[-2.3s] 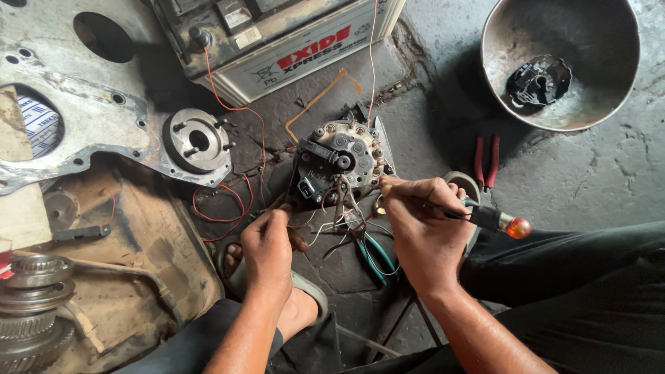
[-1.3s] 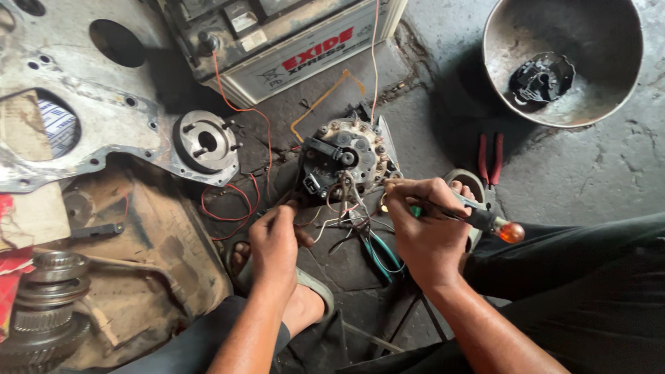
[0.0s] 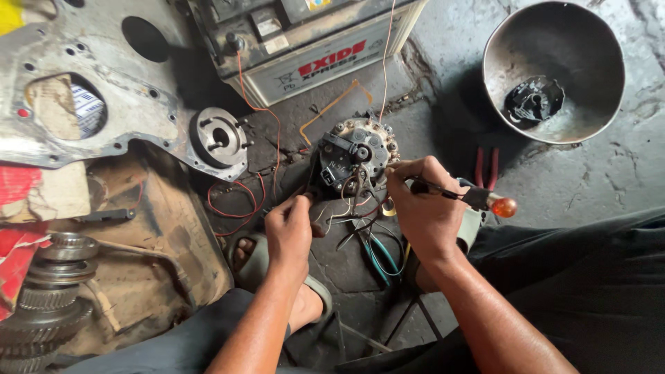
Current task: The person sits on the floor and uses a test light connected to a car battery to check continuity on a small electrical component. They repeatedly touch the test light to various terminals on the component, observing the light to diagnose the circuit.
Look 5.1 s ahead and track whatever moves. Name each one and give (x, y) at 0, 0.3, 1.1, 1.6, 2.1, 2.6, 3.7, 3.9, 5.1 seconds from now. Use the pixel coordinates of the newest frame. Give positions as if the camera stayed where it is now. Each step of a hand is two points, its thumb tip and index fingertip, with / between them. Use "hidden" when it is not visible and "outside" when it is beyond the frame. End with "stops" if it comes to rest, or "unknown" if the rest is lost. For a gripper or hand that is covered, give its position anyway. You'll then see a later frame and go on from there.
test light with orange bulb: (468, 196) (459, 185) (547, 83) (492, 86) (455, 110) (452, 106) (442, 86) stops
left hand: (305, 197)/(313, 215) (306, 193)/(318, 208) (330, 210)/(335, 204) (361, 226)/(334, 188) (361, 228)/(334, 185) (361, 226)/(343, 186) (361, 227)/(345, 188) (361, 226)/(348, 190) (361, 226)/(341, 187)
right hand: (389, 171)/(397, 175) (386, 184)/(393, 184) (442, 124)/(435, 113) (405, 120)/(403, 111) (385, 128)/(383, 124) (382, 126)/(382, 123) (378, 112)/(377, 106) stops

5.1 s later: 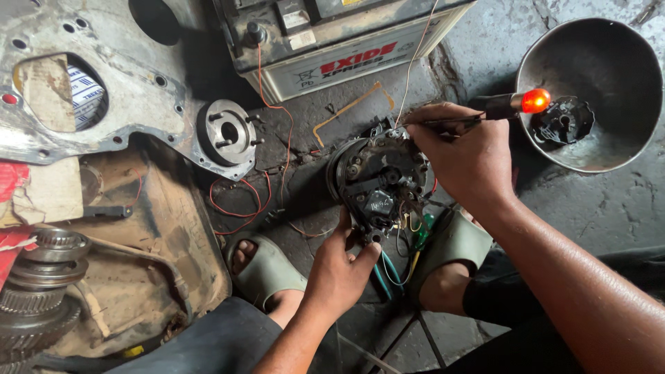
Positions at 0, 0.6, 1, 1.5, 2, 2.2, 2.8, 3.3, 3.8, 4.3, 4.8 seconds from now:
test light with orange bulb: (488, 111) (559, 109) (533, 133) (523, 128) (514, 126) (527, 124) (550, 117) (610, 201) (535, 240) (517, 241) (513, 236)
left hand: (375, 244)/(356, 200) (373, 246)/(359, 199) (374, 247)/(360, 199) (374, 247)/(359, 201) (372, 244)/(357, 194) (372, 245)/(355, 198) (394, 242)/(344, 195) (409, 235)/(340, 201) (412, 234)/(342, 199) stops
right hand: (410, 128)/(411, 122) (456, 157)/(452, 150) (438, 185)/(435, 178) (441, 184)/(437, 178) (438, 179)/(437, 175) (447, 172)/(445, 166) (505, 177)/(503, 172) (514, 271)/(505, 264) (444, 226)/(439, 212) (434, 224)/(430, 214) (432, 223)/(427, 214)

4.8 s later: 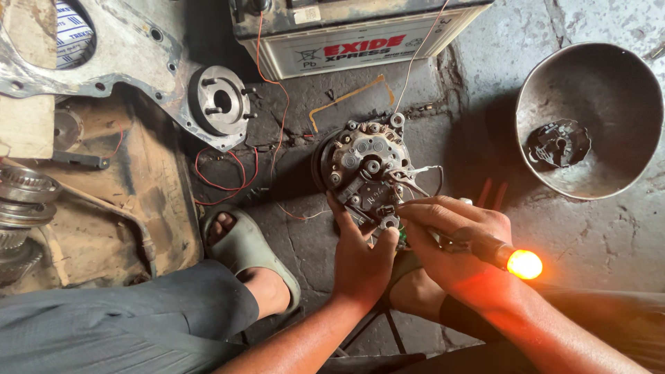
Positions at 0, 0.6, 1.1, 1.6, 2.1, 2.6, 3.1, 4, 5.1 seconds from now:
test light with orange bulb: (481, 243) (481, 243) (528, 238) (489, 236) (484, 236) (473, 238) (474, 240) (470, 236) (472, 235)
right hand: (406, 219)/(402, 209) (404, 222)/(402, 210) (423, 222)/(424, 210) (408, 220)/(406, 206) stops

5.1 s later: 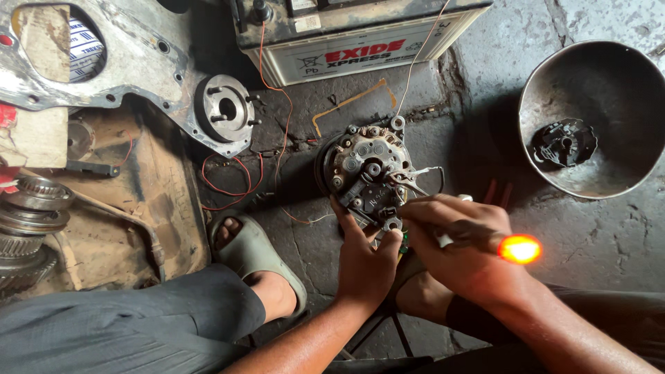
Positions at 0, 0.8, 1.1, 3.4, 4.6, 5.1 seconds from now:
test light with orange bulb: (476, 235) (608, 171) (656, 193) (573, 125) (582, 136) outside
left hand: (393, 234)/(328, 195) (391, 303)/(372, 276) (364, 310)/(351, 277) (275, 116)/(271, 127) (249, 156)/(252, 153) (253, 155)/(253, 152)
right hand: (411, 222)/(405, 211) (531, 158)/(532, 149) (556, 171)/(564, 162) (502, 112)/(488, 108) (505, 246)/(492, 234) (538, 158)/(532, 156)

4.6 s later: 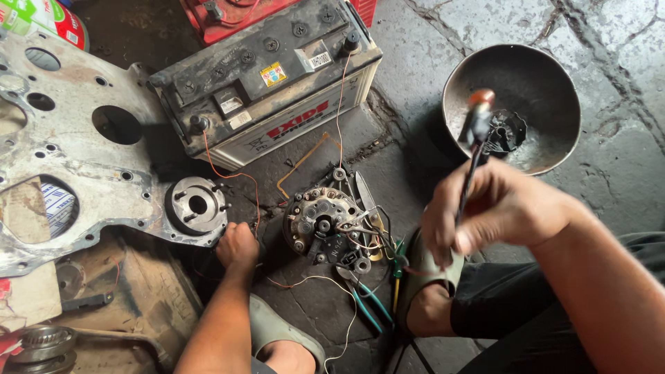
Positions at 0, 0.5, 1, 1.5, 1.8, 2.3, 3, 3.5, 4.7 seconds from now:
test light with orange bulb: (475, 145) (537, 90) (538, 80) (445, 194) (455, 220) hidden hidden hidden hidden
short black jumper wire with connector: hidden hidden hidden (223, 189) (209, 228) (280, 179) (342, 159) (333, 147) (316, 120)
left hand: (246, 232)/(247, 228) (249, 229)/(249, 226) (248, 225)/(248, 224) (215, 202)/(215, 183) (215, 245)/(206, 217) (280, 187)/(286, 170) (336, 171)/(349, 163) (329, 170)/(314, 131) (313, 126)/(277, 77)
right hand: (456, 248)/(444, 240) (468, 162)/(463, 162) (470, 141)/(467, 143) (393, 192)/(387, 202) (410, 176)/(401, 184) (427, 34)/(413, 74) (357, 171)/(329, 148) (337, 169)/(326, 143) (390, 109)/outside

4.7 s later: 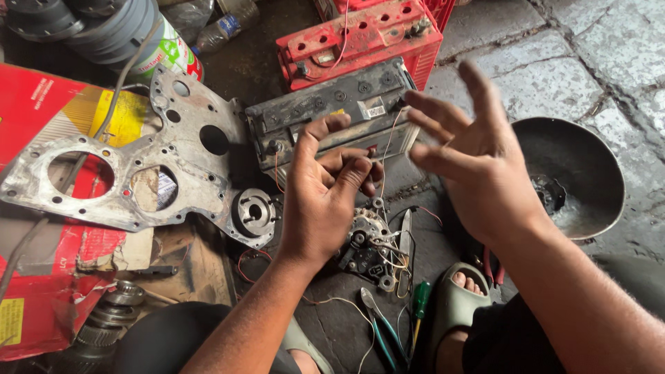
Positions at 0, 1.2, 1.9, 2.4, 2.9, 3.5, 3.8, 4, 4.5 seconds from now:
short black jumper wire with connector: (371, 154) (403, 244) (387, 267) (387, 268) (385, 268) (381, 271) (381, 272) (381, 272) (396, 270)
left hand: (368, 157)/(349, 122) (366, 229)/(369, 234) (359, 250)/(360, 252) (359, 251)/(360, 251) (356, 256)/(357, 255) (353, 253)/(356, 250) (353, 251)/(355, 248) (354, 250)/(355, 246) (344, 242)/(347, 243)
right hand: (424, 152)/(452, 74) (423, 248)/(414, 233) (400, 275)/(395, 264) (397, 276)/(393, 266) (397, 279)/(394, 271) (393, 282)/(390, 274) (392, 284)/(389, 274) (392, 281)/(391, 272) (406, 271)/(405, 262)

